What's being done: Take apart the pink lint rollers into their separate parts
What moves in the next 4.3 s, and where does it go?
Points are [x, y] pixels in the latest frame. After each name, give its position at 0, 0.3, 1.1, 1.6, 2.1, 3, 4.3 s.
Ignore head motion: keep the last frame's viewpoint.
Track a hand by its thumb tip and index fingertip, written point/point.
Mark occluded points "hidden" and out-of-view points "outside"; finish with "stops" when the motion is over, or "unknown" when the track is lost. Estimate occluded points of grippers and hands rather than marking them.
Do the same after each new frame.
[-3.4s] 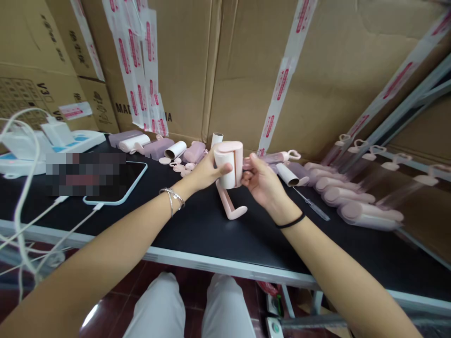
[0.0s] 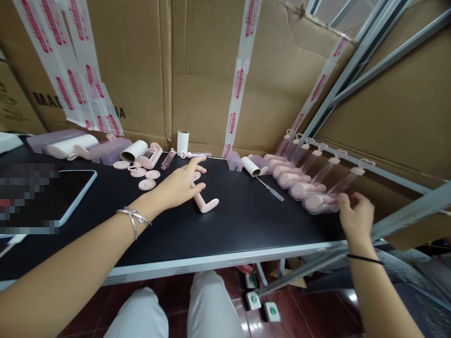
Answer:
white adhesive roll: [251, 166] [251, 166] [251, 166] [188, 179] [176, 175] [157, 138] [198, 165]
pink U-shaped roller bracket: [263, 171] [263, 171] [232, 176] [202, 179] stops
translucent purple roller cover: [259, 161] [259, 161] [231, 164] [211, 169] [213, 170] [216, 176] [216, 176]
left hand: [203, 184]/[206, 160] [201, 177]/[202, 169] [197, 177]/[201, 172] [193, 183]/[194, 173] [175, 177]/[179, 168] [152, 146]/[146, 134] [187, 170]/[192, 160]
right hand: [344, 196]/[353, 190] [300, 160]/[297, 163] [231, 170]/[235, 163] [212, 177]/[211, 172] [212, 180]/[214, 181] [230, 170]/[231, 166] [234, 147]/[227, 154]

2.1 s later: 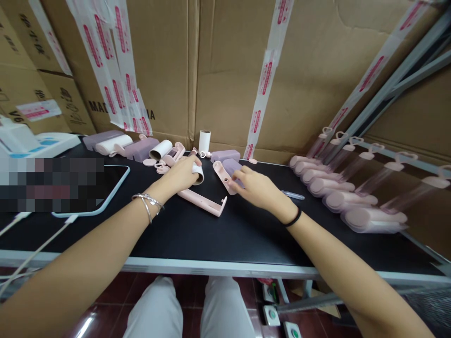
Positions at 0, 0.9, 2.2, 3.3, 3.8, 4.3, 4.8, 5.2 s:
white adhesive roll: [197, 173] [180, 136] [218, 164] [239, 152] [231, 158] [217, 169] [220, 167] [218, 158]
round pink end cap: hidden hidden [269, 152] [264, 156] [254, 162] [239, 171] [244, 171] [240, 154]
round pink end cap: [169, 181] [169, 181] [169, 181] [170, 181] [186, 164] [195, 167] [196, 164] [197, 162]
left hand: [195, 175]/[200, 166] [176, 144]/[171, 132] [208, 169]/[213, 158] [182, 173]/[175, 164] [193, 165]/[196, 162] [190, 141]/[202, 143] [198, 143]/[209, 138] [221, 169]/[214, 154]
right hand: [232, 181]/[234, 181] [252, 171]/[254, 166] [259, 146]/[250, 153] [246, 154]/[251, 149] [236, 161]/[243, 153] [221, 176]/[228, 164] [224, 177]/[233, 160] [246, 156]/[241, 142]

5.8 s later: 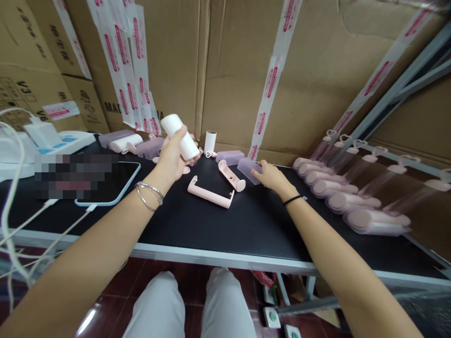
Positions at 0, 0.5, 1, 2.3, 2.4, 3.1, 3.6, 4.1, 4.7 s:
white adhesive roll: [180, 137] [176, 146] [200, 154] [186, 128] [183, 142] [189, 158] [223, 160] [230, 167] [225, 167]
pink U-shaped roller bracket: [209, 195] [209, 195] [209, 195] [209, 195] [209, 195] [214, 194] [236, 154] [244, 159] [237, 163]
translucent purple roller cover: [249, 170] [251, 166] [252, 159] [254, 167] stops
round pink end cap: [168, 120] [165, 131] [185, 144] [177, 109] [176, 124] [186, 144] [223, 145] [231, 151] [224, 147]
left hand: [184, 126]/[187, 134] [159, 127]/[171, 133] [179, 139]/[199, 147] [156, 108]/[189, 118] [158, 120]/[188, 131] [178, 141]/[193, 150] [215, 142]/[231, 151] [229, 160]/[235, 156] [224, 154]/[224, 148]
right hand: [252, 171]/[257, 166] [253, 171]/[259, 165] [254, 171]/[256, 166] [247, 179]/[240, 172] [233, 192]/[222, 191] [223, 201]/[216, 186] [231, 159]/[229, 160] [242, 164]/[240, 152] [233, 170]/[236, 153]

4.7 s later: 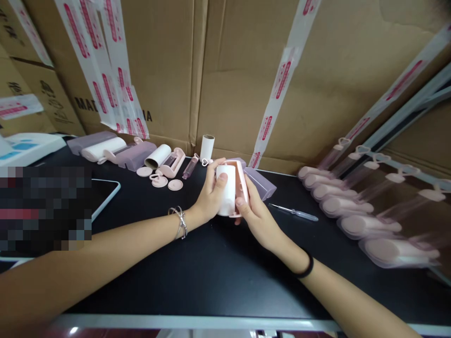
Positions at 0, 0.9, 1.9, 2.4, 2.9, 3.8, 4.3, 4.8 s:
white adhesive roll: [225, 190] [220, 185] [221, 185] [219, 184] [221, 186] [221, 190] [214, 184] [218, 203]
pink U-shaped roller bracket: [241, 186] [234, 184] [235, 184] [233, 183] [232, 183] [233, 189] [225, 182] [224, 211]
left hand: [226, 174]/[225, 163] [216, 168]/[217, 163] [219, 168]/[221, 163] [213, 166]/[215, 160] [211, 168]/[214, 164] [229, 176]/[223, 174] [220, 169]/[217, 171] [228, 171]/[228, 176]
right hand: [237, 197]/[239, 171] [226, 203]/[223, 198] [225, 207]/[225, 195] [241, 190]/[219, 203] [238, 194]/[223, 206] [265, 179]/[258, 181] [250, 191]/[247, 185] [183, 160]/[183, 160]

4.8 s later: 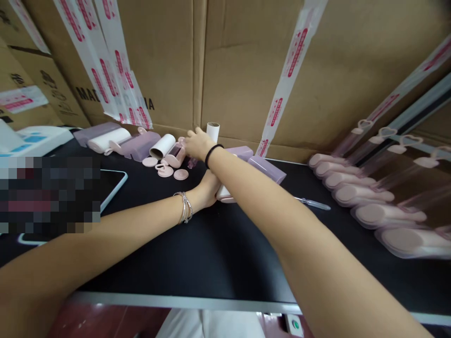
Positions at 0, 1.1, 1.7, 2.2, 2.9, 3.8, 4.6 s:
white adhesive roll: [224, 192] [240, 182] [242, 183] [247, 188] [345, 126] [285, 154] [302, 153]
pink U-shaped roller bracket: [230, 199] [251, 185] [253, 187] [258, 190] [334, 138] [289, 161] [295, 161]
translucent purple roller cover: [268, 170] [268, 170] [268, 170] [268, 170] [274, 171] [271, 135] [287, 148]
purple handle with heart loop: [192, 160] [263, 194] [265, 196] [266, 202] [331, 154] [298, 170] [306, 166]
left hand: [234, 158]/[234, 163] [251, 172]/[241, 166] [253, 176]/[243, 164] [260, 185]/[249, 170] [261, 165]/[272, 153] [289, 134]/[271, 131] [298, 144]/[282, 133]
right hand: [187, 149]/[187, 149] [266, 203]/[266, 193] [267, 205]/[267, 198] [264, 211]/[270, 208] [327, 157]/[319, 161] [291, 174]/[289, 172] [295, 171]/[296, 162]

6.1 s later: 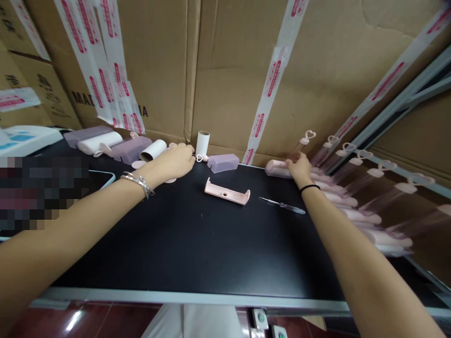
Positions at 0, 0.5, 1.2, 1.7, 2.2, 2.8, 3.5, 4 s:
purple handle with heart loop: [299, 150] [290, 148] stops
white adhesive roll: [202, 144] [202, 144] [201, 145] [209, 160] [212, 165] [223, 160] [232, 205] [225, 214]
round pink end cap: hidden [171, 176] [180, 182] [187, 176] [186, 169] [201, 178] hidden hidden
round pink end cap: [153, 174] [153, 174] [153, 174] [153, 174] [153, 174] [168, 178] [189, 183] [207, 209]
left hand: [195, 158]/[195, 157] [176, 180]/[173, 177] [186, 187]/[187, 179] [195, 183]/[192, 159] [197, 179]/[188, 154] [181, 180]/[184, 161] [189, 174]/[191, 181] [209, 192]/[215, 203]
right hand: [287, 155]/[293, 153] [271, 160]/[280, 147] [204, 145]/[204, 138] [216, 159]/[229, 159] [225, 163]/[233, 164] [230, 152]/[230, 153] [233, 219]/[226, 193] [226, 225]/[219, 201]

